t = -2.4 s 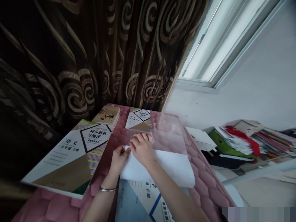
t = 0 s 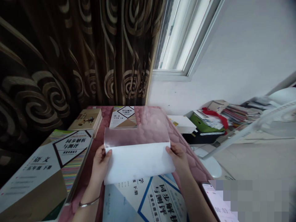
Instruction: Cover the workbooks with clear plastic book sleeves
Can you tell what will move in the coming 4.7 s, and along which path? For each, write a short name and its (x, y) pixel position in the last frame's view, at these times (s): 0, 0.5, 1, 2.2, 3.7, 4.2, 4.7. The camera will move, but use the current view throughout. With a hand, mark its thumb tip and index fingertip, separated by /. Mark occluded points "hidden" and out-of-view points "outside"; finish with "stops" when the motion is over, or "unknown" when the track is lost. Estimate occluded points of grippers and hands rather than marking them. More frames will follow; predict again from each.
blue and white math workbook: (141, 181) (141, 181) (139, 180) (140, 179) (140, 176) stops
clear plastic book sleeve: (137, 139) (136, 140) (135, 138) (135, 138) (138, 133) stops
left hand: (112, 150)/(109, 146) (109, 150)/(105, 143) (111, 152)/(107, 144) (112, 153)/(109, 159) (113, 152)/(112, 157) stops
right hand: (166, 147)/(165, 144) (167, 149)/(168, 153) (163, 146)/(164, 152) (163, 147)/(163, 151) (167, 148)/(167, 151) stops

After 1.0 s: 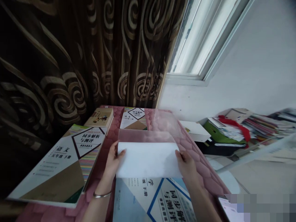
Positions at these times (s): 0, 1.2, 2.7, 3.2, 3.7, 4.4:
left hand: (124, 149)/(119, 142) (123, 151)/(120, 156) (125, 150)/(123, 155) (124, 149)/(122, 155) (124, 149)/(123, 154) (124, 150)/(122, 158)

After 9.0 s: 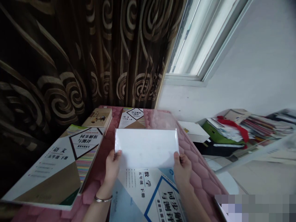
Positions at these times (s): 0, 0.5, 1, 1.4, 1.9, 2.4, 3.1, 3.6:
clear plastic book sleeve: (147, 147) (147, 148) (147, 148) (148, 148) (145, 146) (141, 149) stops
left hand: (121, 150)/(121, 154) (121, 152)/(121, 154) (121, 151)/(120, 154) (121, 150)/(120, 155) (120, 148)/(120, 150) (120, 152)/(114, 146) (138, 155)/(134, 145) (139, 154)/(132, 143)
right hand: (176, 152)/(175, 157) (177, 154)/(176, 159) (178, 154)/(176, 158) (177, 154)/(177, 159) (172, 151)/(172, 155) (166, 146)/(166, 148) (163, 147)/(165, 149) (133, 142)/(133, 138)

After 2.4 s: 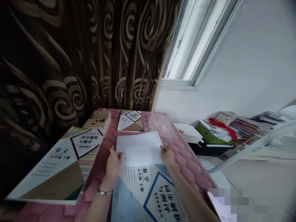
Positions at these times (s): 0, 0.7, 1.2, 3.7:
left hand: (120, 152)/(113, 146) (137, 154)/(133, 146) (137, 154)/(131, 144) (163, 154)/(157, 144)
right hand: (162, 146)/(163, 148) (160, 147)/(162, 149) (132, 143)/(132, 139) (156, 137)/(161, 139)

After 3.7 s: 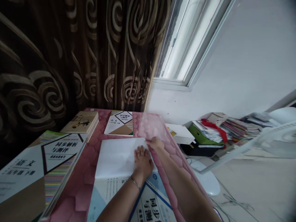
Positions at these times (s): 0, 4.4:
blue and white math workbook: (127, 179) (143, 187)
clear plastic book sleeve: (123, 157) (143, 187)
left hand: (151, 161)/(146, 150) (116, 171)/(119, 165)
right hand: (146, 142)/(151, 143) (161, 176)/(154, 164)

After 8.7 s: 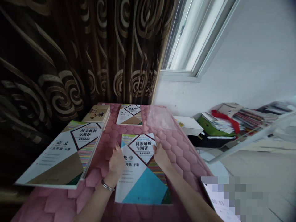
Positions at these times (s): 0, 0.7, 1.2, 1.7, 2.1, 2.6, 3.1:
right hand: (155, 146)/(154, 143) (153, 149)/(151, 144) (152, 137)/(150, 134) (149, 148)/(145, 142) (133, 165)/(129, 154) (116, 147)/(116, 138) (145, 159)/(144, 149)

